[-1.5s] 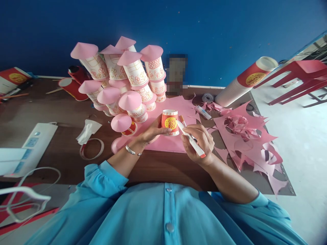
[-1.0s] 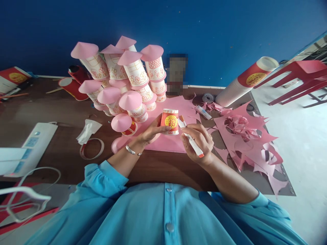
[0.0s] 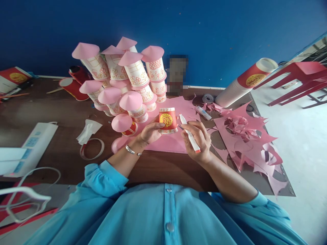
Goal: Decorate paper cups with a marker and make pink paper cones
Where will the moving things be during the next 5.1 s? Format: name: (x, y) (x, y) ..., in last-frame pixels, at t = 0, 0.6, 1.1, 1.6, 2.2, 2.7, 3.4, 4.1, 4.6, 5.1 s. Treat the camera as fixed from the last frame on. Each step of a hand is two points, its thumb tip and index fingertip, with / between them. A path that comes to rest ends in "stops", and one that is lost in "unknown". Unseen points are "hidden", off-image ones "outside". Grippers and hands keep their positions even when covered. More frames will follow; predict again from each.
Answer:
red paper cup with yellow emblem: (168, 120) (170, 122) (174, 124) (169, 126) (164, 131) (165, 131) (163, 131) (166, 134) (168, 134) (168, 135)
white marker with red end: (190, 135) (191, 116) (188, 110) (186, 109) (188, 118) (197, 135) (200, 145) (192, 168) (192, 171) (189, 170)
left hand: (166, 124)/(172, 115) (174, 132)/(171, 115) (180, 134)/(176, 115) (176, 138)/(170, 117) (171, 134)/(164, 120) (165, 123)/(165, 120) (160, 130)/(164, 124) (164, 133)/(169, 130) (165, 133)/(171, 125) (167, 134)/(172, 125)
right hand: (184, 133)/(181, 125) (184, 122)/(186, 110) (183, 119)/(183, 110) (187, 119)/(181, 111) (186, 128)/(182, 120) (192, 141)/(194, 123) (198, 143)/(192, 139) (182, 156)/(180, 160) (181, 159)/(178, 162) (179, 159)/(177, 160)

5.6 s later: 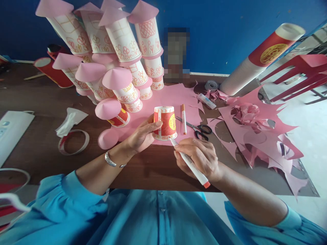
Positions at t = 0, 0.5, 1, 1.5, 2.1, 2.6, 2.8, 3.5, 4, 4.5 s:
white marker with red end: (190, 163) (192, 164) (196, 166) (194, 166) (196, 167) (194, 166) stops
left hand: (163, 121)/(169, 112) (163, 123)/(170, 111) (162, 123)/(170, 112) (161, 121)/(170, 115) (158, 117)/(168, 114) (164, 124)/(167, 120) (164, 124)/(169, 119) (164, 126)/(171, 114) (162, 123)/(171, 118) (162, 125)/(171, 114)

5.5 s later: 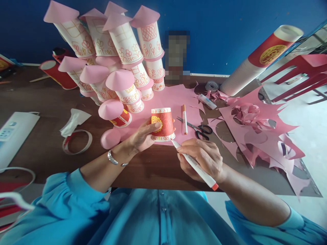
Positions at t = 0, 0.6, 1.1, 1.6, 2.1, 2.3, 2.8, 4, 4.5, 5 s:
left hand: (161, 122)/(171, 120) (163, 125)/(172, 118) (163, 124)/(168, 123) (161, 119)/(169, 117) (167, 126)/(171, 115) (169, 126)/(173, 114) (168, 127)/(171, 117) (163, 125)/(169, 123) (167, 128)/(169, 124) (165, 125)/(168, 120)

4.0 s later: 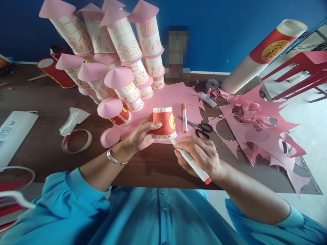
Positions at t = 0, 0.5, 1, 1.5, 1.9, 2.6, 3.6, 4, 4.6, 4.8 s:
left hand: (163, 123)/(169, 122) (167, 127)/(169, 123) (165, 123)/(168, 119) (165, 124)/(170, 114) (162, 121)/(171, 112) (166, 124)/(173, 114) (164, 122)/(172, 111) (166, 124)/(172, 110) (161, 120)/(170, 112) (161, 121)/(164, 121)

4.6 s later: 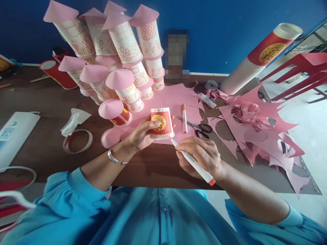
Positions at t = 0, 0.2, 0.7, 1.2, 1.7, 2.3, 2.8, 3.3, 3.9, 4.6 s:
white marker with red end: (193, 162) (193, 162) (193, 161) (192, 162) (192, 161) (195, 163) (192, 160) (195, 164) (193, 164) (192, 143)
left hand: (162, 121)/(170, 113) (161, 122)/(164, 122) (162, 122)/(168, 117) (163, 124)/(169, 115) (165, 124)/(171, 115) (163, 123)/(169, 112) (162, 124)/(170, 115) (159, 122)/(165, 118) (157, 121)/(166, 113) (168, 128)/(163, 110)
right hand: (180, 150)/(176, 153) (180, 149)/(177, 152) (180, 148)/(176, 151) (178, 149)/(175, 152) (178, 149)/(174, 151) (180, 149)/(177, 152) (179, 148)/(176, 150) (180, 150)/(177, 153) (179, 151)/(175, 153) (184, 140)/(181, 131)

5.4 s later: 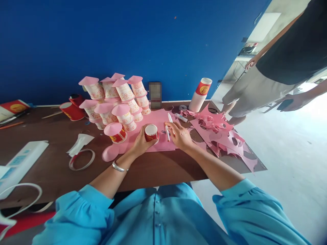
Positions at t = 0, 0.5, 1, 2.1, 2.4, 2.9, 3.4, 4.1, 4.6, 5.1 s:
white marker with red end: (171, 120) (179, 123) (177, 121) (184, 114) (176, 123) (166, 139) (160, 151) (181, 125) (178, 128) (178, 128)
white marker with orange cap: (167, 132) (167, 132) (168, 126) (174, 125) stops
small red marker cap: hidden hidden (143, 129) (141, 129) (141, 129) (148, 135) (151, 150) (175, 122) stops
left hand: (157, 139)/(151, 126) (158, 138)/(151, 124) (152, 136)/(146, 123) (138, 134)/(140, 133) (142, 132)/(143, 130) (151, 137)/(152, 134) (151, 149)/(154, 150) (110, 159)/(109, 150) (116, 157)/(114, 147) (120, 157)/(119, 148)
right hand: (169, 129)/(164, 125) (175, 131)/(174, 127) (175, 133)/(170, 123) (182, 122)/(179, 117) (177, 126)/(174, 122) (170, 138)/(165, 135) (165, 149)/(162, 151) (187, 128)/(184, 125) (176, 134)/(174, 133) (173, 137)/(172, 137)

